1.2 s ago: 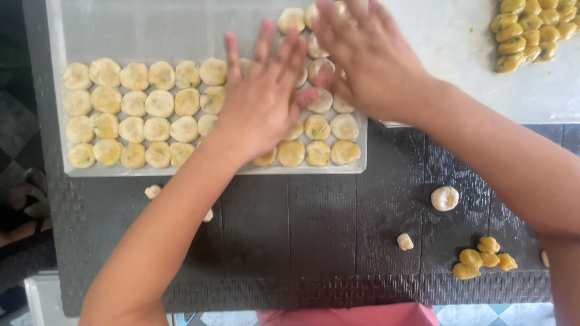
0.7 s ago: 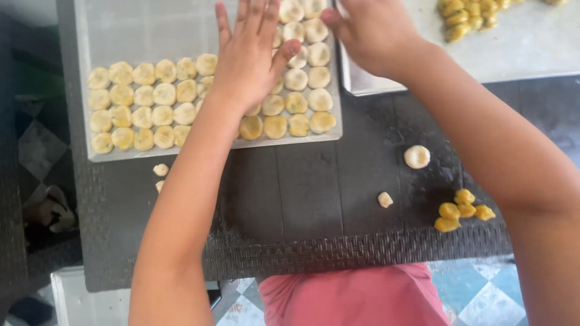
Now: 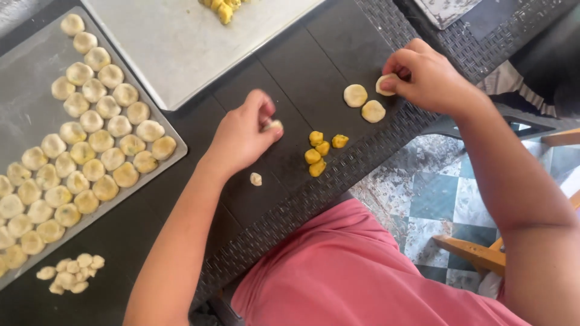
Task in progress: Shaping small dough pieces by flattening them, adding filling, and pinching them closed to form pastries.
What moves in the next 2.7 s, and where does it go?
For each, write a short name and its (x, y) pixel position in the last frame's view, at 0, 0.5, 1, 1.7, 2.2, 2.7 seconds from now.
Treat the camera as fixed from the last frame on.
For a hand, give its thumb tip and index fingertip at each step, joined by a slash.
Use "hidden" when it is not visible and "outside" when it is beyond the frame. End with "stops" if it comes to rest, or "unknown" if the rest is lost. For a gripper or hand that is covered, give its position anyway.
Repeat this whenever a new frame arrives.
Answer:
dimpled pale dough disc: (273, 126) (164, 111) (27, 92) (44, 72) (53, 62) (53, 62)
flat pale dough disc: (355, 95) (220, 95) (60, 95) (95, 82) stops
flat pale dough disc: (373, 111) (373, 112) (207, 61) (121, 52) (79, 48) (79, 48)
flat pale dough disc: (386, 85) (398, 108) (215, 43) hidden hidden hidden
left hand: (278, 127)/(273, 112) (362, 104)/(358, 81) (46, 90)/(33, 84) unknown
right hand: (384, 84)/(389, 77) (378, 122)/(385, 106) (196, 69)/(197, 45) unknown

